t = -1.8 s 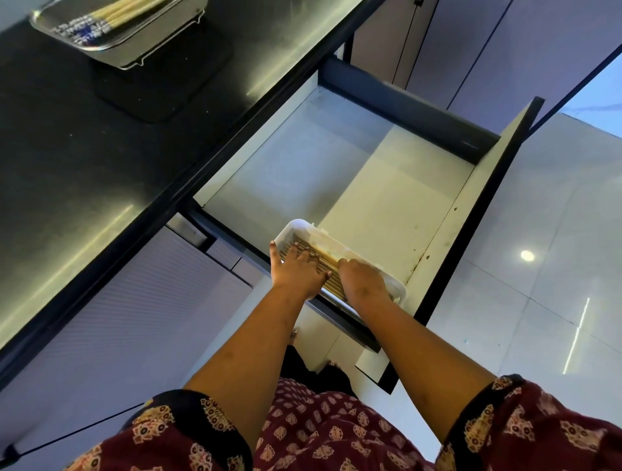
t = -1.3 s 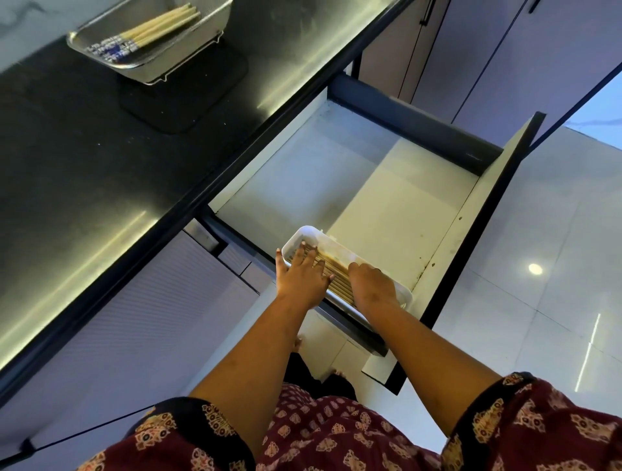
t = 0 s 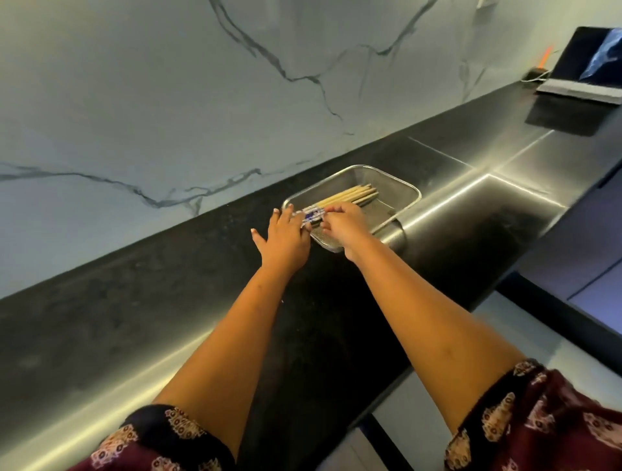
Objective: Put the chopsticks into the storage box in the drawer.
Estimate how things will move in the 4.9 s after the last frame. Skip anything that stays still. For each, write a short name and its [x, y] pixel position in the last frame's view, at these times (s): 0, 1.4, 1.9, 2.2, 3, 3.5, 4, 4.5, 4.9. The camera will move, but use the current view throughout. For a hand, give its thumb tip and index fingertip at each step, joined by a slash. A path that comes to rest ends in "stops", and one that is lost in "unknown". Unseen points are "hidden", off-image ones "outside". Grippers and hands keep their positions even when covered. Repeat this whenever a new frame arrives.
bunch of wooden chopsticks with blue patterned ends: [337, 201] [339, 204] [344, 206] [344, 182] [288, 238] [294, 239] [369, 291] [469, 469] outside
left hand: [306, 224]/[304, 213] [306, 214]/[308, 213] [306, 213]/[310, 210] [302, 202]/[307, 200] [281, 197]/[294, 197] [287, 197]/[296, 209] [372, 257]/[387, 269] [455, 449]/[463, 441] outside
right hand: [325, 218]/[321, 213] [315, 213]/[319, 215] [321, 214]/[323, 215] [318, 197]/[316, 195] [288, 267]/[281, 263] [293, 266]/[286, 262] [391, 347]/[381, 334] outside outside

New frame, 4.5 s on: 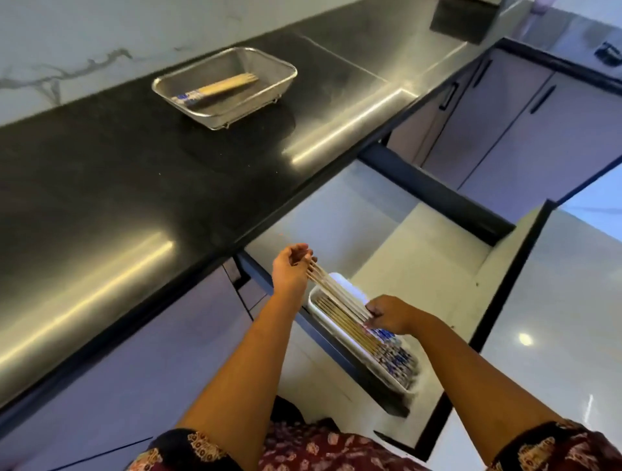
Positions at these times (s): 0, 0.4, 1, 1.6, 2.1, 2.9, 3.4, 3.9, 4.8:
bunch of wooden chopsticks with blue patterned ends: [344, 297] [358, 331] [355, 332] [354, 333] [349, 328] [359, 325] stops
bunch of wooden chopsticks with blue patterned ends: [216, 89] [216, 89] [216, 89] [216, 89] [216, 89] [216, 89] [216, 89] [211, 83] [187, 43]
left hand: [306, 259]/[311, 251] [322, 289]/[332, 283] [348, 315]/[343, 320] [347, 318]/[341, 323] [342, 317]/[337, 319] [249, 194]/[252, 179] [156, 95]/[160, 84] [146, 88]/[148, 84] [138, 73]/[144, 73]
right hand: [364, 326]/[382, 327] [389, 349]/[390, 355] [376, 355]/[369, 340] [375, 346]/[371, 342] [366, 338]/[360, 335] [267, 207]/[261, 205] [188, 82]/[182, 77] [187, 90]/[195, 97] [162, 58]/[165, 59]

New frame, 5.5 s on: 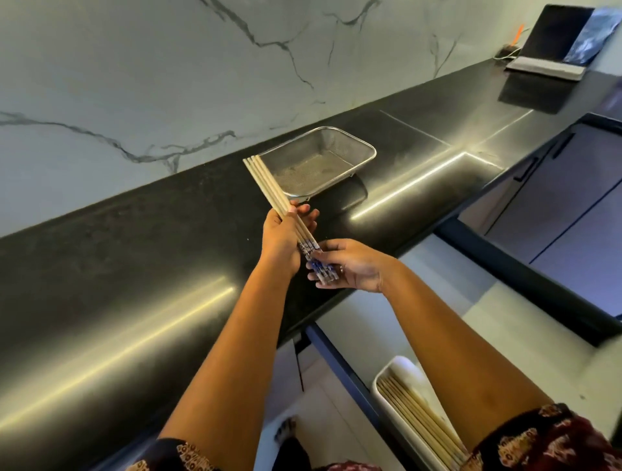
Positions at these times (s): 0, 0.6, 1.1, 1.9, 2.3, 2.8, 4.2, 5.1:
bunch of wooden chopsticks with blue patterned ends: [290, 216] [315, 269] [304, 313] [424, 428] [457, 411] [435, 425] [434, 435] [458, 441]
left hand: [291, 207]/[297, 203] [322, 266]/[327, 258] [317, 327]/[322, 316] [443, 447]/[458, 447] [416, 458]/[387, 420] [447, 470]/[401, 418] outside/[406, 427] outside
right hand: [312, 256]/[304, 256] [396, 305]/[359, 305] [375, 359]/[334, 363] [418, 410]/[406, 397] [444, 399]/[439, 393] [429, 417]/[429, 414] [441, 431]/[433, 419] outside

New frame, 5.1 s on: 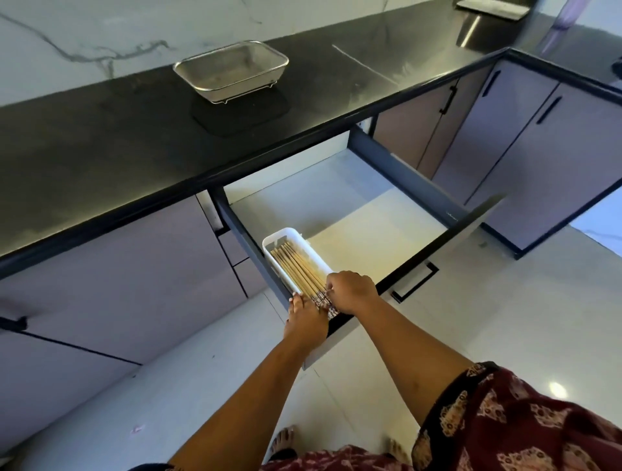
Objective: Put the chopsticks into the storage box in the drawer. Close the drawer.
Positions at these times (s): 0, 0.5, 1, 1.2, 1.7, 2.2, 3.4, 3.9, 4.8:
kitchen drawer with black handle: [350, 223] [366, 227] [373, 226] [371, 222] [364, 211] [342, 197] [308, 174] [303, 177] [303, 164]
left hand: [323, 304]/[303, 293] [342, 315]/[307, 300] [379, 336]/[352, 310] [375, 331]/[346, 304] [352, 306]/[324, 277] [318, 261]/[292, 237] [252, 211]/[241, 201] [247, 207]/[224, 191] [257, 211]/[236, 184]
right hand: [333, 287]/[331, 286] [390, 287]/[385, 262] [410, 302]/[405, 259] [410, 301]/[399, 256] [394, 283]/[382, 240] [370, 258]/[357, 232] [319, 209]/[303, 183] [315, 203]/[296, 176] [307, 196]/[297, 169]

